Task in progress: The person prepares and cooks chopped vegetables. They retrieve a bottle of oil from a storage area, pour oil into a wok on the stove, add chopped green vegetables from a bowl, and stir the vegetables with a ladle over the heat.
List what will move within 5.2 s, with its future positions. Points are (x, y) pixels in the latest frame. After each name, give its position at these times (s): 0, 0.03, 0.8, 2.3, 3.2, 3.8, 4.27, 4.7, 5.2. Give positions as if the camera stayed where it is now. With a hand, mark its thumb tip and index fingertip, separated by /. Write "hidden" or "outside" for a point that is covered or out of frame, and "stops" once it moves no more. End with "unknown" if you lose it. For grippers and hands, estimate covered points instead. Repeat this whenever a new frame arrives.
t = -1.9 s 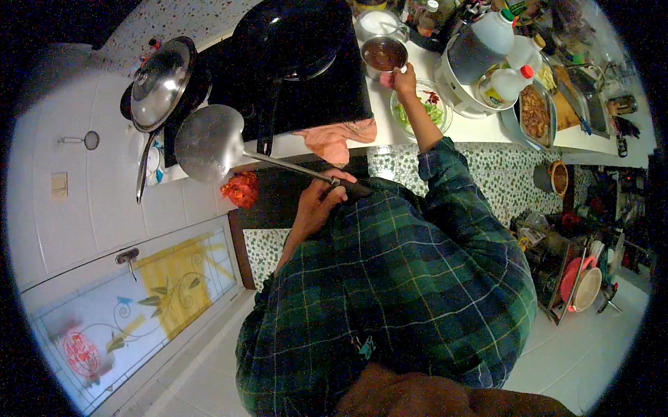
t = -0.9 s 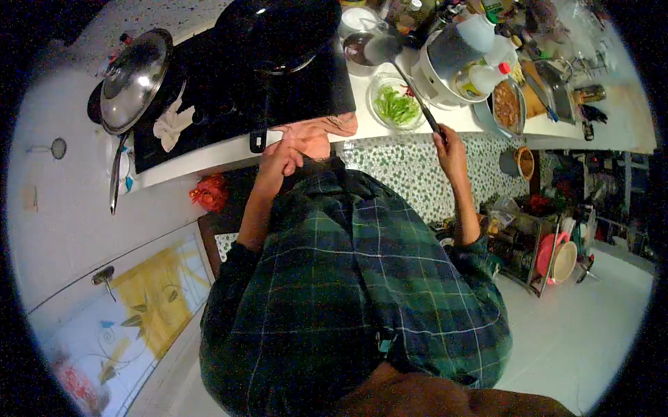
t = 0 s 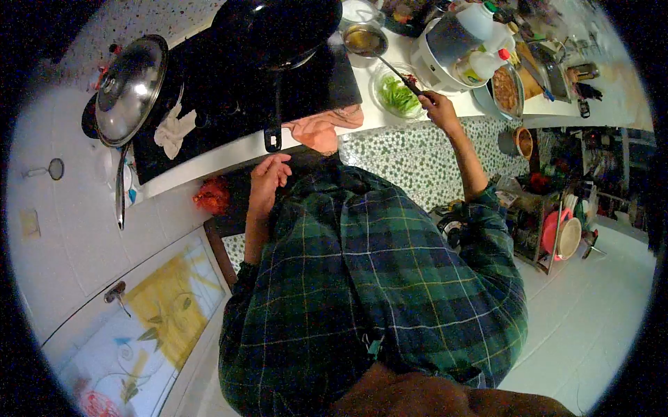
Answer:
long-handled metal ladle: (390, 67) (391, 67) (395, 72) (411, 46) (345, 6) (339, 42) (401, 66) (389, 63) (389, 73)
left hand: (277, 158)/(288, 159) (277, 158)/(288, 159) (274, 156)/(287, 157) (276, 156)/(286, 157) (259, 168)/(270, 167) (271, 161)/(281, 161) (276, 157)/(286, 158) (268, 163)/(279, 163) (271, 161)/(282, 162)
right hand: (420, 97)/(421, 96) (420, 98)/(420, 96) (427, 118)/(425, 112) (456, 99)/(454, 92) (394, 28)/(394, 15) (401, 87)/(401, 73) (440, 103)/(436, 100) (420, 88)/(418, 92) (420, 112)/(418, 104)

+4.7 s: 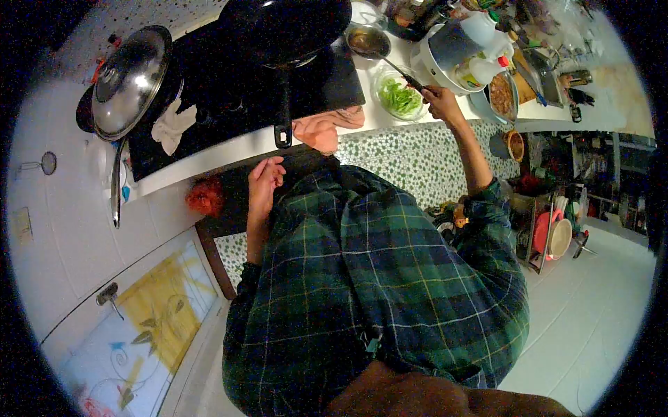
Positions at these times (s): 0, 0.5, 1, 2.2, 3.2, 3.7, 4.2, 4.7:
long-handled metal ladle: (394, 66) (392, 75) (406, 74) (404, 42) (320, 31) (331, 28) (336, 14) (344, 1)
left hand: (271, 161)/(281, 161) (274, 159)/(285, 159) (280, 159)/(290, 160) (277, 161)/(286, 161) (257, 174)/(267, 172) (258, 174)/(267, 172) (257, 173)/(265, 170) (261, 167)/(271, 165)
right hand: (423, 91)/(420, 94) (421, 114)/(419, 107) (438, 121)/(435, 113) (460, 97)/(454, 87) (381, 28)/(377, 24) (398, 6)/(393, 2) outside (422, 39)/(410, 19)

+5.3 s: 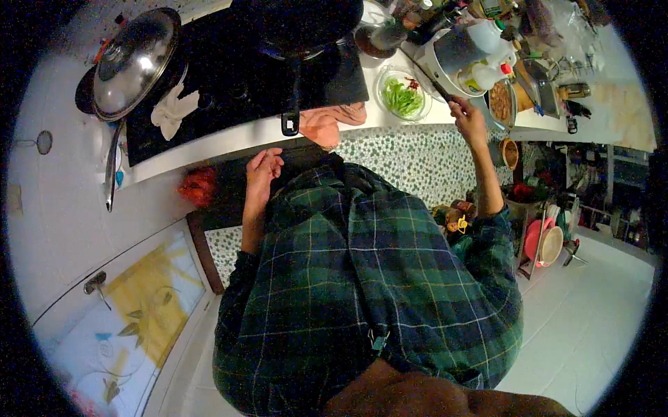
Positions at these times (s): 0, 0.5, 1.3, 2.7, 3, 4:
long-handled metal ladle: (415, 64) (402, 66) (400, 70) (366, 17) (364, 4) (374, 24)
left hand: (270, 152)/(279, 152) (266, 155)/(274, 155) (268, 151)/(277, 151) (265, 153)/(273, 153) (251, 133)/(250, 129) (240, 89)/(243, 87)
right hand: (451, 103)/(451, 97) (434, 101)/(435, 99) (431, 106)/(432, 100) (430, 58)/(429, 47) (428, 44)/(425, 27) (436, 68)/(434, 56)

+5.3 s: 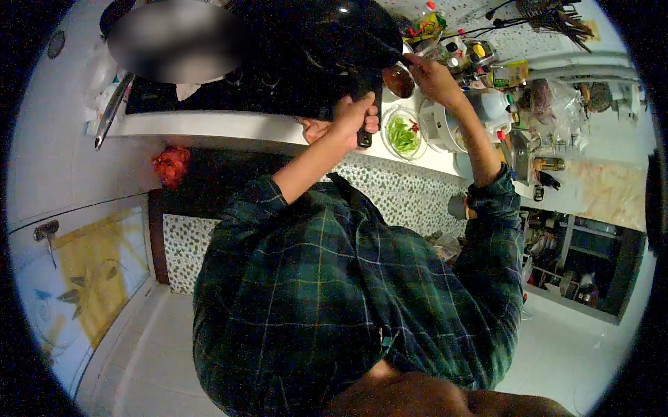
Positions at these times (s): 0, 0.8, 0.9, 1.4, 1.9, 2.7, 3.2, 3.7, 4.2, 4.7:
long-handled metal ladle: (384, 44) (401, 50) (406, 48) (419, 57) (435, 53) (440, 69) (441, 65) (426, 49) (402, 60) (397, 55)
black wok: (350, 31) (351, 32) (352, 31) (359, 31) (375, 20) (383, 38) (379, 30) (370, 30) (365, 29) (381, 34)
left hand: (373, 95)/(368, 104) (366, 91)/(359, 101) (366, 91)/(360, 101) (362, 94)/(355, 103) (357, 99)/(349, 101) (347, 109)/(337, 117) (354, 95)/(341, 104) (357, 89)/(359, 97) (335, 101)/(353, 115) (312, 205)/(328, 180)
right hand: (415, 69)/(409, 56) (460, 76)/(451, 64) (461, 75)/(452, 63) (474, 90)/(468, 75) (465, 118)/(467, 104) (468, 122)/(469, 107) (469, 118)/(470, 102) (449, 111)/(454, 93) (442, 92)/(441, 84) (440, 79)/(437, 72)

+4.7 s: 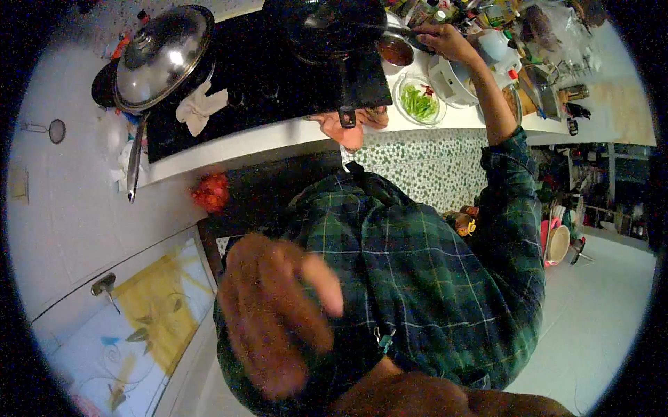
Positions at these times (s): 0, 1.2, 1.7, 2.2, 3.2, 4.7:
long-handled metal ladle: (376, 27) (437, 8) (413, 34) (425, 23) (391, 33) (451, 57)
black wok: (325, 21) (342, 15) (354, 15) (337, 15) (336, 15) (328, 20)
left hand: (317, 198)/(329, 170) (349, 74)/(354, 79) (354, 77)/(348, 89) (358, 81)/(352, 89) (364, 76)/(357, 90) (353, 70)/(361, 80)
right hand: (426, 36)/(422, 30) (482, 52)/(481, 42) (451, 81)/(448, 71) (469, 47)/(465, 36) (449, 74)/(442, 67) (482, 111)/(482, 102)

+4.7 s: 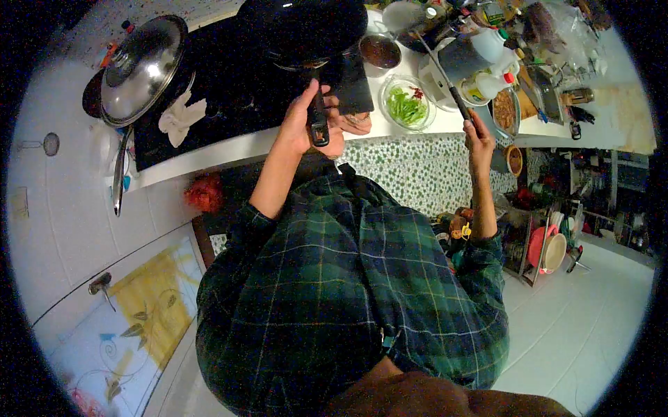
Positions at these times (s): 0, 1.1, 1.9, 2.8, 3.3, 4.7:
long-handled metal ladle: (434, 60) (335, 56) stops
black wok: (303, 24) (286, 26) stops
dried red chilies: (417, 94) (417, 94) (417, 94) (415, 89) (402, 15) hidden
left hand: (316, 83)/(327, 92) (485, 288)/(483, 306) (418, 91)/(416, 80) (416, 87)/(414, 86) (410, 17)/(406, 13) (418, 94)/(416, 90)
right hand: (467, 121)/(469, 110) (409, 122)/(406, 110) (460, 195)/(455, 191) (466, 178)/(459, 176) (474, 162)/(468, 161) (484, 174)/(478, 173)

